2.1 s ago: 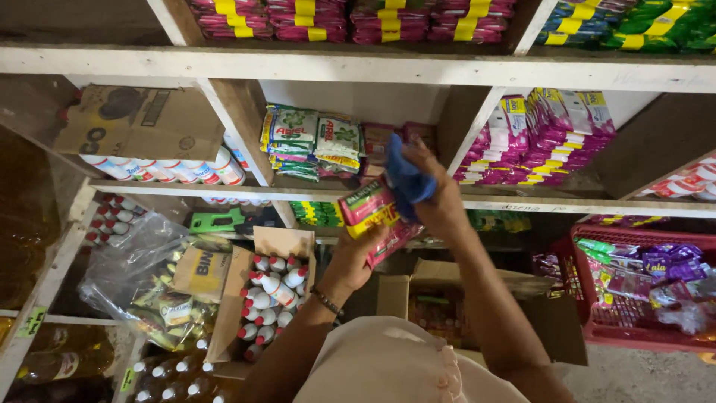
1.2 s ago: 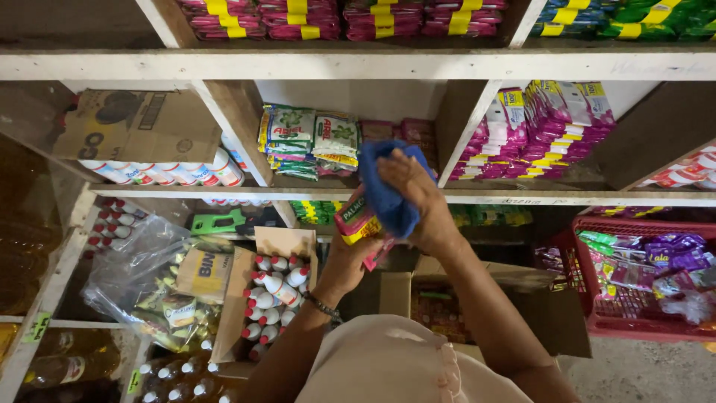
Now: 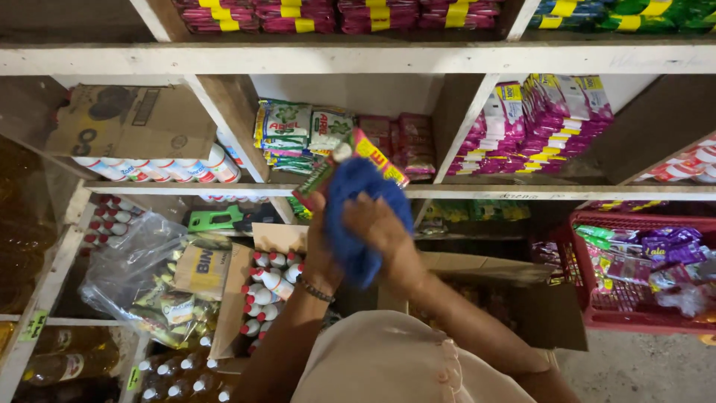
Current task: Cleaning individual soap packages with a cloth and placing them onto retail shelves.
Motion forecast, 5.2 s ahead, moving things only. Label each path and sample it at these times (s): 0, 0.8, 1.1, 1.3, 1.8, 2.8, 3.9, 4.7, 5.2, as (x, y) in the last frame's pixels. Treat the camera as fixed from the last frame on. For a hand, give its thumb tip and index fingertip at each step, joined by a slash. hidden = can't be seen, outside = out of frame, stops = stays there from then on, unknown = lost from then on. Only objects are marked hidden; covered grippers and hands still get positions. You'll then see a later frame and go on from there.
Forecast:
pink Palmolive sachet pack: (352, 177) (350, 187) (350, 187) (355, 189) (359, 175) (359, 202) (368, 213) (364, 203) (382, 174)
blue cloth: (364, 218) (434, 161) (449, 168) (411, 182) (360, 239) (392, 177) (407, 169) (425, 192) (359, 212)
left hand: (314, 198)/(351, 184) (299, 192)/(334, 165) (297, 192)/(326, 165) (305, 193)/(337, 170) (308, 193)/(363, 196) (316, 203)/(355, 179) (315, 204)/(358, 191) (315, 199)/(352, 180) (331, 203)/(356, 187)
right hand: (360, 255)/(350, 214) (429, 172)/(441, 148) (448, 170)/(461, 146) (408, 194)/(418, 174) (362, 270)/(343, 246) (393, 197)/(393, 159) (414, 179)/(407, 144) (410, 199)/(404, 158) (356, 234)/(336, 185)

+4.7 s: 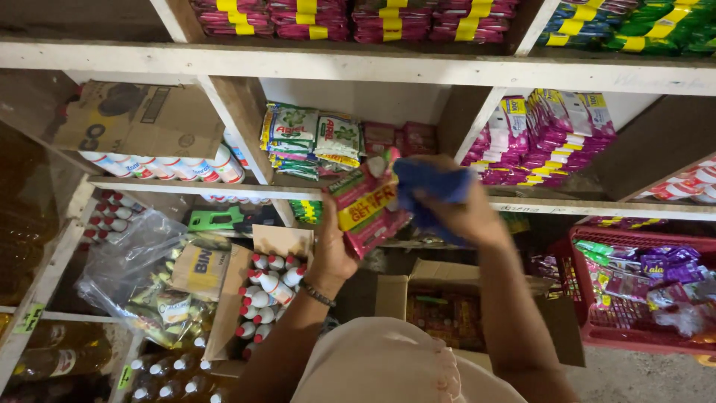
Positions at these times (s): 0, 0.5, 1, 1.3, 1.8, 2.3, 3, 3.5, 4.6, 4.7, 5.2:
pink Palmolive sachet pack: (370, 204) (388, 175) (385, 170) (367, 178) (355, 179) (361, 176) (366, 179) (371, 193) (391, 191) stops
blue cloth: (432, 194) (366, 212) (368, 189) (354, 234) (389, 190) (368, 238) (386, 227) (454, 197) (427, 250) stops
left hand: (322, 198)/(359, 180) (337, 202)/(362, 188) (328, 193)/(362, 179) (314, 192)/(350, 186) (313, 188)/(347, 168) (307, 190)/(356, 174) (305, 183)/(362, 163) (302, 182)/(349, 164) (331, 178)/(349, 174) (329, 179)/(347, 176) (325, 183)/(341, 174)
right hand: (418, 200)/(412, 160) (362, 234)/(345, 185) (364, 204)/(359, 163) (347, 248)/(331, 214) (384, 204)/(392, 174) (365, 252)/(361, 222) (369, 249)/(367, 213) (447, 183)/(443, 171) (430, 223)/(426, 196) (430, 223)/(423, 194) (428, 221)/(416, 194)

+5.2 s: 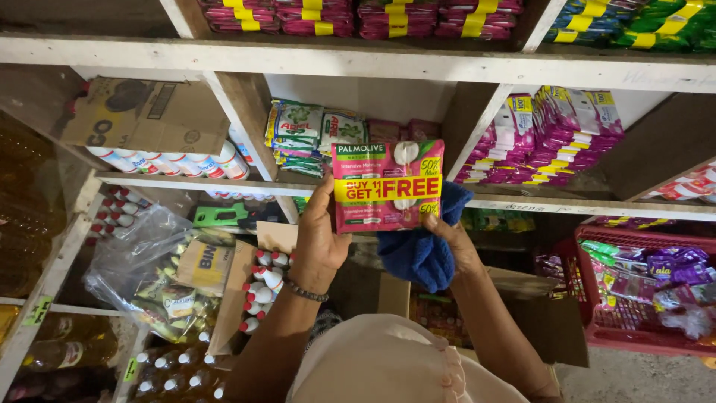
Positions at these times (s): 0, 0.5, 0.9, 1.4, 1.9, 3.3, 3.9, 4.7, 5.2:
pink Palmolive sachet pack: (387, 186) (382, 187) (390, 186) (389, 192) (384, 213) (365, 174) (360, 155) (373, 132) (373, 134)
blue cloth: (423, 246) (432, 245) (442, 235) (475, 210) (414, 187) (373, 233) (364, 240) (417, 184) (425, 181)
left hand: (326, 178)/(342, 170) (330, 186)/(345, 183) (337, 191)/(353, 178) (355, 201)/(366, 187) (389, 232)/(386, 196) (325, 189)/(364, 191) (311, 173)/(359, 164) (344, 156)/(361, 139) (311, 150)/(342, 128)
right hand: (429, 218)/(418, 190) (463, 205)/(420, 188) (464, 193)/(425, 184) (479, 191)/(472, 178) (413, 204)/(422, 163) (366, 260)/(347, 223) (366, 254)/(355, 220) (439, 164)/(435, 152) (419, 158)/(423, 139)

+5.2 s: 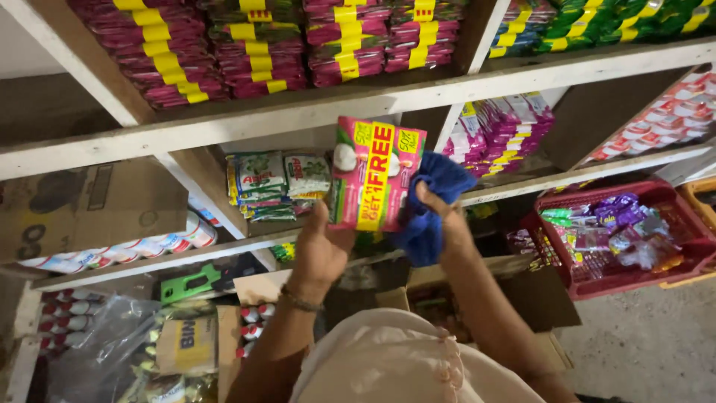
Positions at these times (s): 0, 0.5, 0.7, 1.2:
pink Palmolive sachet pack: (376, 175) (365, 194) (352, 184) (335, 167)
blue cloth: (431, 205) (437, 171) (423, 185) (436, 186)
left hand: (327, 204)/(346, 176) (339, 207)/(347, 190) (339, 203)/(345, 180) (317, 185)/(314, 166)
right hand: (422, 187)/(417, 167) (416, 161)/(416, 137) (408, 168)/(408, 146) (417, 187)/(419, 159)

